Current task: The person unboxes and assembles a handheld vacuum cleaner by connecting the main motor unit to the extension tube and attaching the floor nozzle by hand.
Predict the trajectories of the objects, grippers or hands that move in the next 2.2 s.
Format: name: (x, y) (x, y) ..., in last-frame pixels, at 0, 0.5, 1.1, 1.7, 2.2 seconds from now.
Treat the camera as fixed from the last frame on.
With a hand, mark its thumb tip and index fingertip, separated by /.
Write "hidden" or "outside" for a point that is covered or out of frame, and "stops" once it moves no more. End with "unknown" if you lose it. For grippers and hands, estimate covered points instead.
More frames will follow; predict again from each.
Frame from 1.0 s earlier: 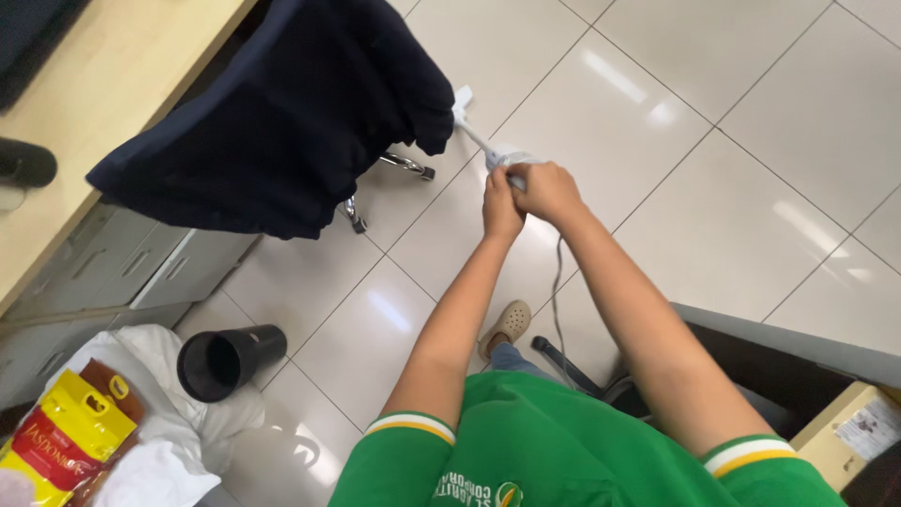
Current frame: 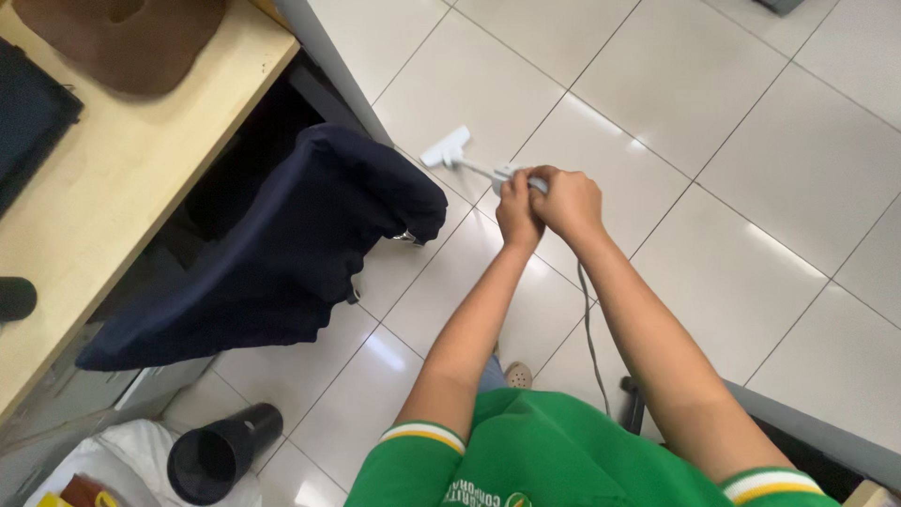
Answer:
white corded stick vacuum cleaner: (501, 177) (475, 123) (537, 137) (631, 152) (679, 159)
left hand: (534, 190)/(531, 171) (510, 149)/(505, 127) (567, 156)/(565, 146) (619, 184)/(626, 168) (694, 183)/(699, 167)
right hand: (534, 193)/(533, 177) (509, 140)/(506, 124) (572, 154)/(573, 141) (633, 178)/(640, 167) (717, 173)/(719, 165)

